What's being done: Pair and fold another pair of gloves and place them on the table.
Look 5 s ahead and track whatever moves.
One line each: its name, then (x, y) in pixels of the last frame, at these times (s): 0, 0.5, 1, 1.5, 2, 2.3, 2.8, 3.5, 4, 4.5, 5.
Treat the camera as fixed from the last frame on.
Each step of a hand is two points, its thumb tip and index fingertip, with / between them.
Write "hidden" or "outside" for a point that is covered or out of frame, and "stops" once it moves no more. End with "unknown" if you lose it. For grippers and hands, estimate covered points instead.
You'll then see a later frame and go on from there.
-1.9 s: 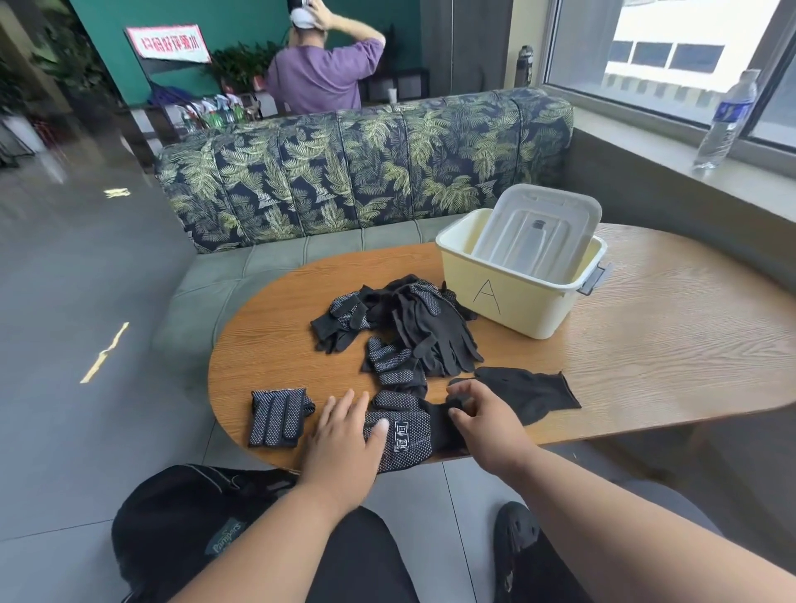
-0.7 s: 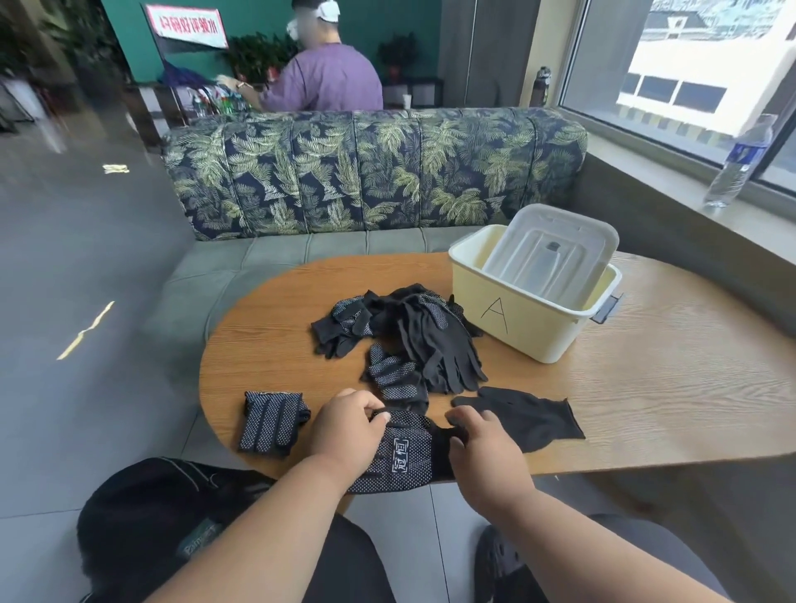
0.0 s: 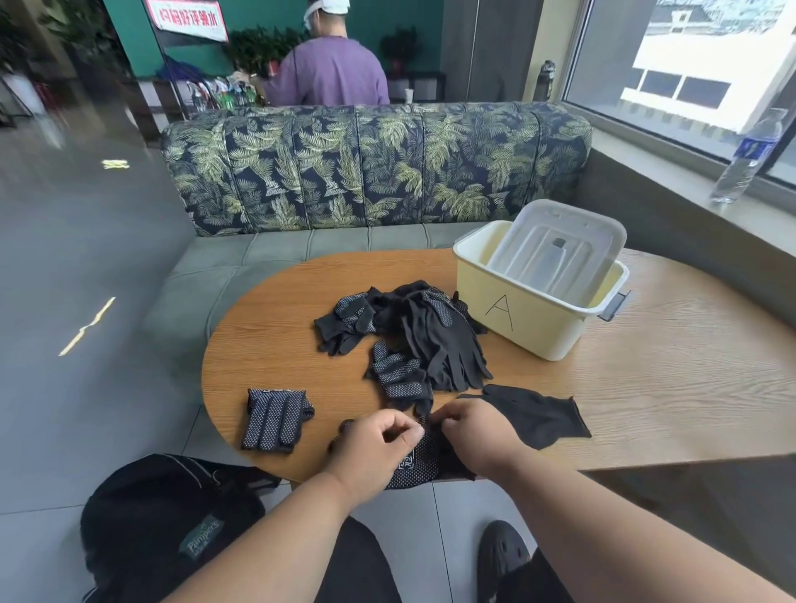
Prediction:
pair of black dotted gloves: (415, 460) (412, 461) (384, 455) (393, 451) (407, 454) (408, 455) (402, 453) (398, 449) (409, 446) (397, 443) (391, 449)
left hand: (419, 428)/(419, 430) (400, 447)/(414, 443) (361, 478)/(372, 468) (374, 449)/(370, 444) (397, 445)/(388, 431) (397, 445)/(370, 455) (390, 444)/(374, 449) (408, 496)/(392, 470) (427, 503)/(410, 454) (378, 456)/(386, 473) (372, 449)/(375, 426)
right hand: (452, 424)/(427, 425) (426, 434)/(430, 423) (408, 447)/(421, 436) (393, 468)/(420, 433) (410, 461)/(423, 440) (426, 447)/(429, 429) (423, 447)/(432, 399) (426, 450)/(431, 415) (430, 447)/(445, 456) (446, 431)/(427, 432) (417, 467)/(397, 431)

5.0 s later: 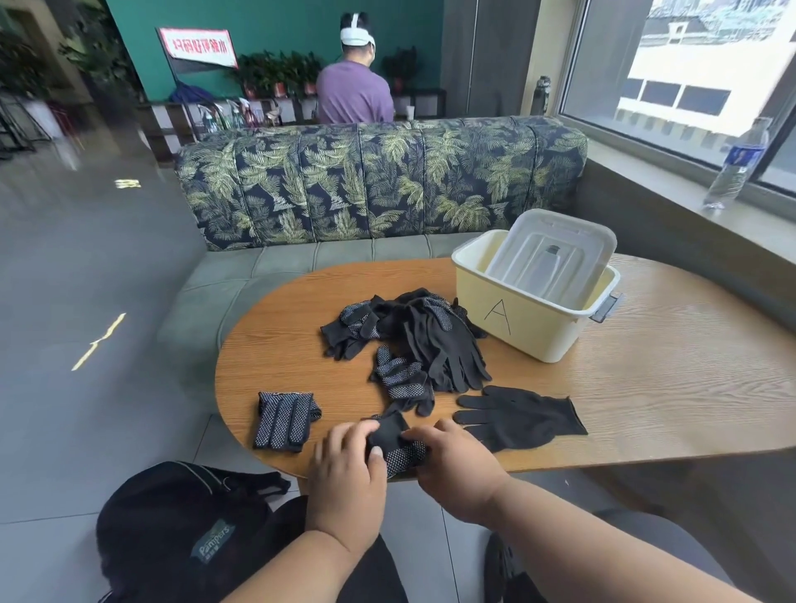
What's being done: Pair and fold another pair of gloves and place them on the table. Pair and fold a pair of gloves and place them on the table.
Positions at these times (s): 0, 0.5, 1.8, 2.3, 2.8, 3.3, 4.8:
pair of black dotted gloves: (394, 445) (391, 447) (289, 414) (281, 415) stops
black glove with dotted palm: (403, 379) (403, 379) (403, 379) (403, 379) (400, 400) (412, 440) (403, 443)
left hand: (376, 445)/(379, 425) (394, 467)/(391, 436) (269, 388)/(246, 382) (421, 423)/(413, 394) (385, 422)/(395, 417) (373, 427)/(371, 406) (404, 468)/(398, 426)
right hand: (419, 464)/(400, 429) (409, 447)/(403, 431) (422, 434)/(421, 433) (427, 439)/(423, 433) (427, 406)/(425, 428) (440, 433)/(440, 437) (447, 455)/(431, 442)

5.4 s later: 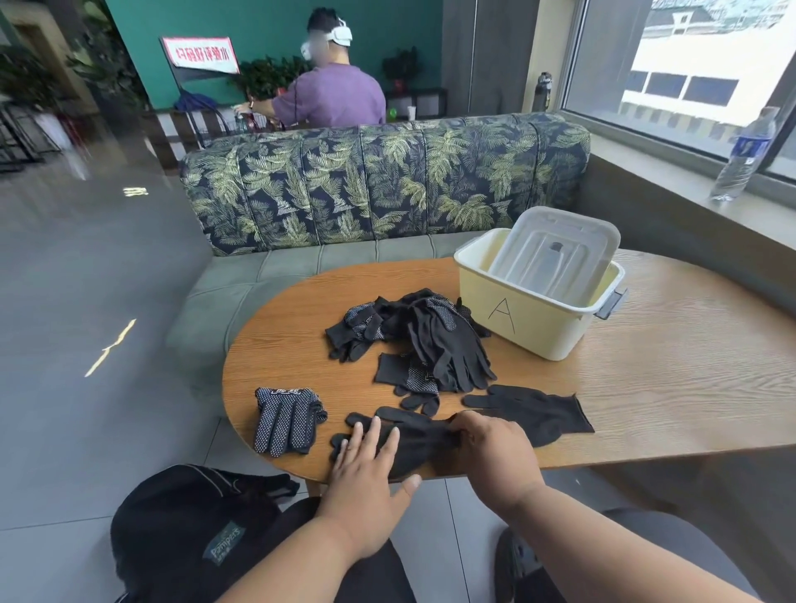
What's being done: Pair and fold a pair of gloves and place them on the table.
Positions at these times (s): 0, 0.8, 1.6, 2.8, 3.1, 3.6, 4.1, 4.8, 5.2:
black knit glove: (409, 377) (419, 378) (418, 375) (488, 415) (531, 410) (525, 410) (565, 411) stops
left hand: (414, 470)/(395, 421) (405, 376)/(399, 370) (392, 370)/(389, 379) (415, 436)/(406, 403) (423, 444)/(409, 403) (424, 445)/(410, 404) (424, 444)/(410, 402) (424, 448)/(410, 405) (421, 438)/(410, 407)
right hand: (463, 435)/(451, 431) (474, 449)/(451, 437) (474, 439)/(454, 434) (517, 399)/(513, 378) (574, 393)/(580, 364) (565, 411)/(564, 380) (537, 387)/(542, 361) (476, 364)/(481, 371) (490, 367)/(492, 381)

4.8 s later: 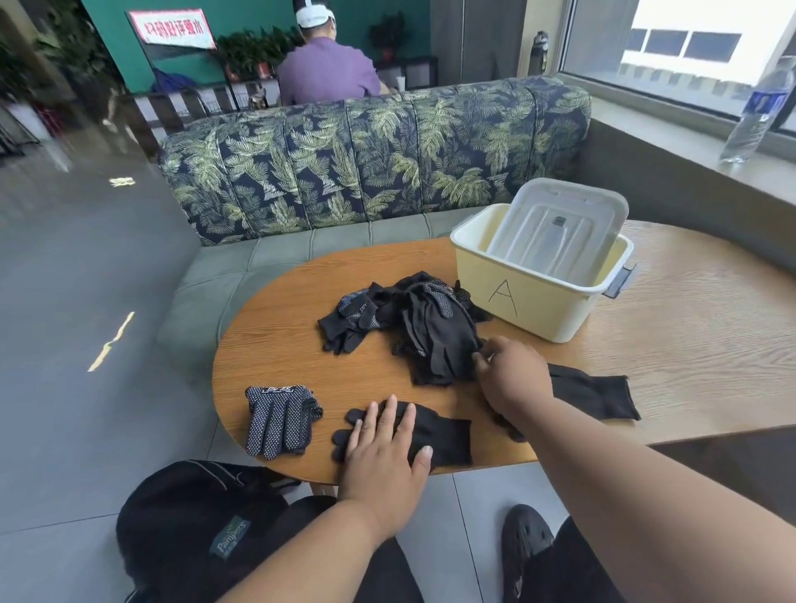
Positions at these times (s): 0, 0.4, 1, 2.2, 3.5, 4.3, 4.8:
black glove with dotted palm: (443, 331) (456, 343) (419, 416) (393, 435) (406, 439) (413, 443) (413, 441)
left hand: (425, 444)/(409, 399) (422, 434)/(409, 400) (384, 374)/(406, 381) (448, 457)/(423, 404) (384, 455)/(391, 455) (403, 396)/(398, 382) (410, 402)/(406, 391)
right hand: (477, 352)/(482, 359) (492, 357)/(495, 372) (464, 396)/(466, 409) (467, 441)/(460, 450) (467, 430)/(459, 408) (452, 423)/(437, 404) (457, 433)/(430, 413)

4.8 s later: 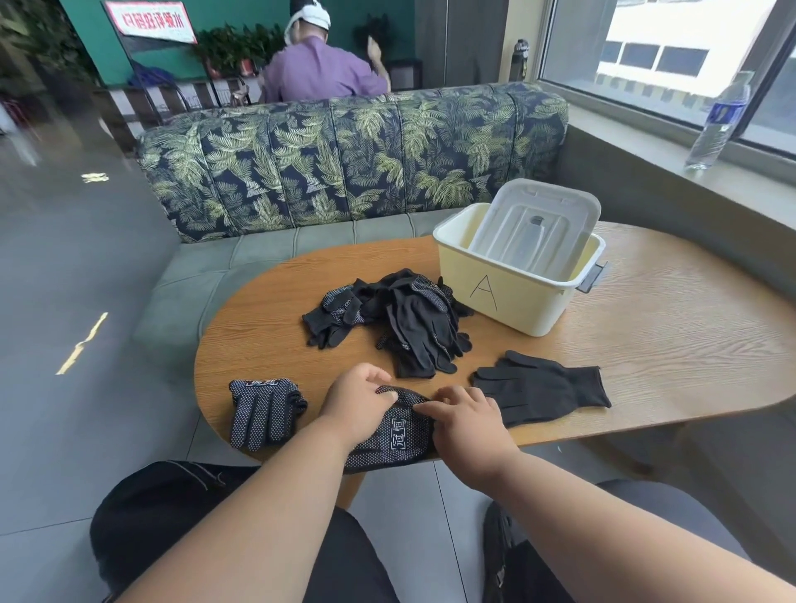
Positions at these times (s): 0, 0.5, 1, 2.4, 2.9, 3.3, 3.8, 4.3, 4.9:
left hand: (394, 394)/(390, 382) (387, 389)/(384, 374) (389, 396)/(386, 378) (354, 470)/(366, 453) (368, 435)/(377, 420) (387, 427)/(387, 406) (427, 464)/(410, 408) (410, 452)/(413, 451) (394, 459)/(387, 420)
right hand: (440, 422)/(414, 404) (438, 422)/(420, 399) (430, 413)/(422, 401) (413, 426)/(406, 421) (387, 452)/(413, 426) (409, 429)/(414, 425) (416, 425)/(432, 385) (433, 407)/(421, 393) (407, 446)/(398, 409)

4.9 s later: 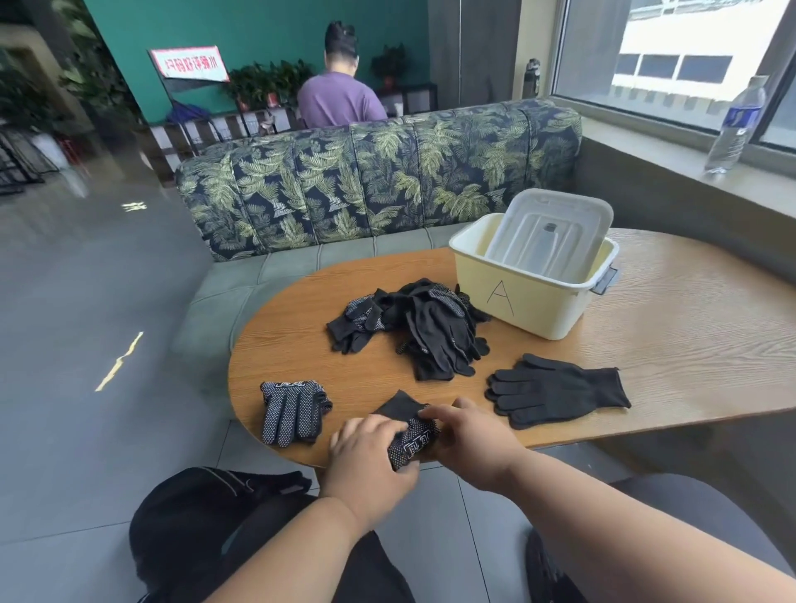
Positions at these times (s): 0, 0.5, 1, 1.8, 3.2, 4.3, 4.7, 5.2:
black glove with dotted palm: (408, 435) (361, 398) (290, 403) stops
black dotted glove with white logo: hidden hidden hidden hidden (400, 440) (450, 408) (445, 410) (400, 431)
black knit glove: (442, 332) (442, 332) (442, 332) (442, 332) (400, 380) (373, 377) stops
left hand: (415, 454)/(407, 418) (350, 396)/(356, 388) (283, 377)/(275, 381) (437, 361)/(432, 336) (380, 430)/(373, 421) (401, 428)/(402, 401) (402, 381)/(423, 388) (396, 414)/(399, 402)
right hand: (427, 443)/(418, 408) (401, 384)/(409, 399) (421, 403)/(423, 404) (450, 403)/(446, 398) (430, 419)/(439, 406) (477, 397)/(444, 346) (466, 396)/(427, 349) (570, 371)/(587, 358)

